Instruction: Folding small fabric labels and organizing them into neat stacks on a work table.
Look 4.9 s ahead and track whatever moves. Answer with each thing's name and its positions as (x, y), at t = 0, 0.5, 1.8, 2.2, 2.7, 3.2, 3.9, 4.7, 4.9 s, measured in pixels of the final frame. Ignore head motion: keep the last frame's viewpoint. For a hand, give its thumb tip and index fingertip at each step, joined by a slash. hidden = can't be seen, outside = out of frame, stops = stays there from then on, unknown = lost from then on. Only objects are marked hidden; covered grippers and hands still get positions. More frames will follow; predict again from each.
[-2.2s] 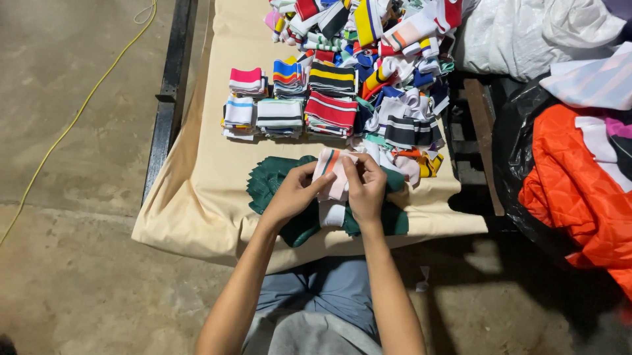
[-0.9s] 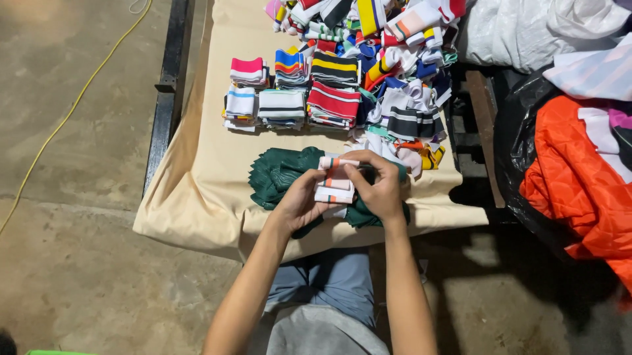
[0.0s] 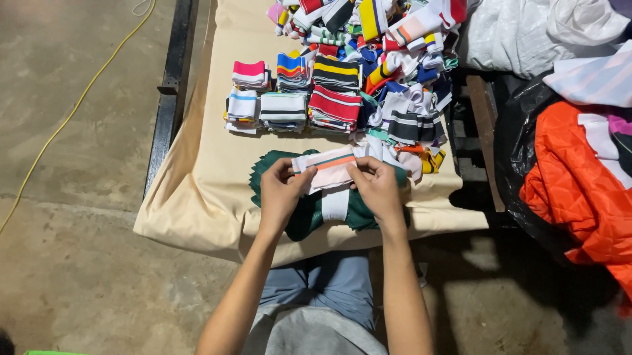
white and peach striped fabric label: (326, 169) (330, 161) (344, 98) stops
black fabric label with white edges: hidden hidden hidden hidden hidden hidden (408, 116) (350, 133) (342, 137)
left hand: (316, 168)/(306, 165) (316, 153)/(310, 145) (349, 131)/(351, 103) (349, 128)/(351, 104) (374, 139)/(374, 128) (377, 141)/(368, 146) (371, 123)/(371, 120) (340, 128)/(351, 128) (337, 121)/(350, 117)
right hand: (349, 167)/(348, 163) (345, 161)/(346, 160) (358, 132)/(366, 116) (368, 135)/(373, 109) (386, 129)/(389, 118) (398, 130)/(418, 127) (394, 108)/(403, 107) (352, 135)/(363, 116) (356, 136)/(357, 128)

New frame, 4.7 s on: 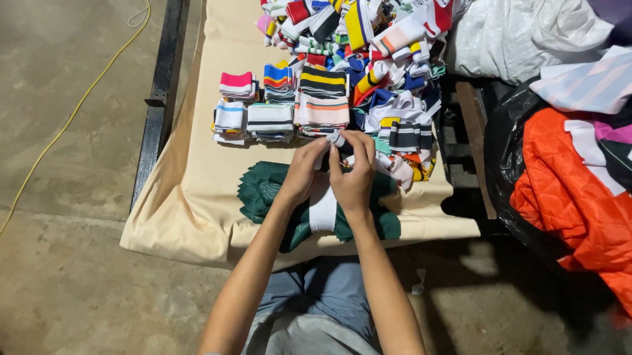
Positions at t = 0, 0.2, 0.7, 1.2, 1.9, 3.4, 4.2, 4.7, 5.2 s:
black fabric label with white edges: (334, 146) (325, 150) (317, 158) (321, 154) (328, 156) (326, 150) (339, 155) (331, 153) (279, 133)
left hand: (324, 141)/(336, 140) (320, 134)/(334, 130) (307, 133)/(327, 123) (319, 142)/(334, 124) (323, 162)/(325, 113) (310, 143)/(338, 147) (345, 159)/(346, 153) (333, 154)/(335, 155) (275, 126)/(268, 124)
right hand: (334, 149)/(345, 129) (338, 149)/(339, 142) (325, 177)/(327, 178) (330, 158)/(332, 155) (331, 152)/(334, 144) (333, 163)/(335, 158) (358, 151)/(360, 149) (345, 151)/(356, 148) (294, 136)/(303, 125)

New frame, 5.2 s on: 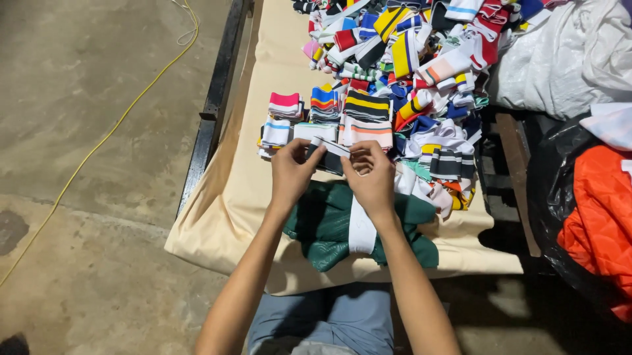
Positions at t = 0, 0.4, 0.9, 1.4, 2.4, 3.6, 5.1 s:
black fabric label with white edges: (331, 155) (314, 132) (311, 128) (280, 119) (270, 131) (276, 133) (276, 133)
yellow, purple and white fabric label: (430, 149) (430, 149) (430, 149) (430, 149) (430, 149) (430, 149) (388, 170)
charcoal label with thin white stripes: (451, 165) (451, 165) (451, 165) (451, 165) (451, 165) (451, 165) (421, 169)
left hand: (326, 147)/(318, 145) (308, 128)/(297, 127) (305, 124)/(295, 126) (279, 117)/(268, 107) (265, 127)/(263, 118) (403, 187)/(398, 189) (384, 171)/(389, 159)
right hand: (343, 158)/(353, 148) (325, 130)/(324, 127) (323, 126)/(319, 122) (295, 115)/(292, 103) (281, 134)/(283, 135) (420, 189)/(426, 183) (407, 170)/(403, 167)

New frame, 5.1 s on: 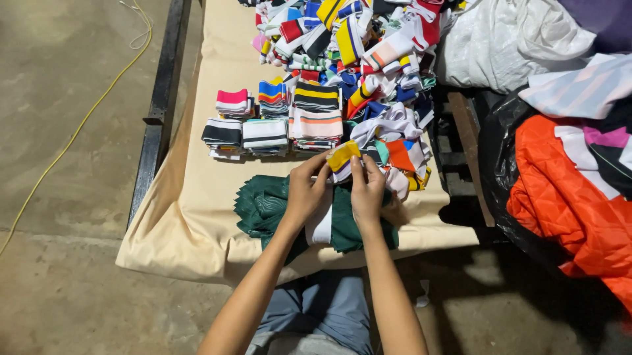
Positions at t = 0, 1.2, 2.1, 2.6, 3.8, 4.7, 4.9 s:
yellow, purple and white fabric label: (343, 159) (332, 164) (323, 174) (295, 184) (267, 132) (270, 123) (267, 122)
left hand: (329, 160)/(334, 148) (332, 161)/(332, 159) (290, 190)/(281, 180) (291, 183)/(290, 171) (254, 139)/(247, 117) (257, 145)/(264, 125) (263, 148)/(264, 125)
right hand: (355, 158)/(352, 154) (365, 162)/(361, 165) (358, 163)/(351, 159) (297, 193)/(283, 168) (277, 129)/(285, 113) (274, 141)/(276, 132) (273, 141)/(275, 133)

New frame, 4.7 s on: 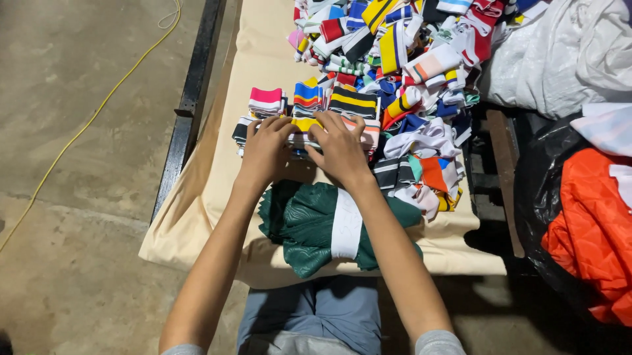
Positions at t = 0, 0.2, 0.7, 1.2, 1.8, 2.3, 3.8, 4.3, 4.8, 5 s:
navy blue fabric label: hidden hidden hidden hidden hidden hidden (362, 165) (353, 175) (346, 181) (336, 171)
charcoal label with thin white stripes: (392, 174) (392, 174) (392, 174) (407, 174) (412, 167) (416, 171) hidden hidden hidden hidden
left hand: (289, 150)/(298, 130) (295, 153)/(298, 130) (297, 154)/(315, 126) (410, 190)/(414, 183) (412, 206)/(405, 186) (415, 188)/(404, 153) (343, 163)/(348, 156) (345, 180)/(332, 154) (336, 184)/(338, 176) (318, 169)/(318, 161)
right hand: (308, 147)/(311, 139) (307, 147)/(310, 139) (327, 175)/(332, 171) (393, 196)/(393, 189) (411, 174)/(427, 162) (411, 180)/(427, 161) (379, 172)/(372, 176) (367, 184)/(373, 178) (360, 189)/(364, 182) (348, 173)/(352, 167)

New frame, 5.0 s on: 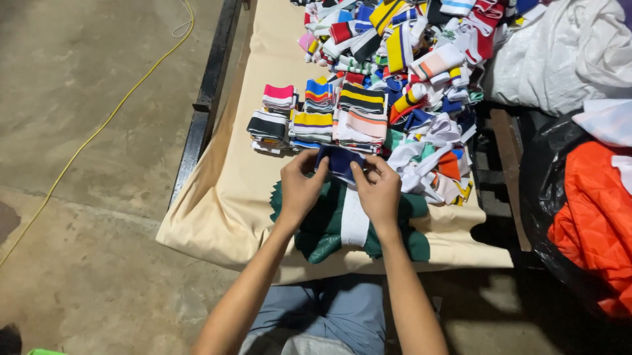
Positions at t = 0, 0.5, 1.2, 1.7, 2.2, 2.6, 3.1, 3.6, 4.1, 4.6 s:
navy blue fabric label: (342, 163) (278, 86) stops
black fabric label with white edges: hidden hidden hidden hidden hidden (418, 129) (379, 159) (369, 158) (383, 164) (372, 162)
left hand: (325, 157)/(324, 150) (264, 83)/(259, 80) (264, 90)/(252, 76) (400, 176)/(394, 175) (410, 190)/(397, 178) (407, 183)/(395, 179) (376, 161)/(381, 155) (366, 150)/(368, 158) (383, 167)/(373, 160) (374, 161)/(372, 146)
right hand: (353, 163)/(357, 158) (286, 80)/(289, 66) (285, 89)/(287, 84) (398, 166)/(403, 154) (414, 136)/(417, 126) (405, 126)/(410, 123) (387, 161)/(390, 155) (370, 175)/(378, 160) (402, 164)/(393, 164) (389, 165)/(396, 162)

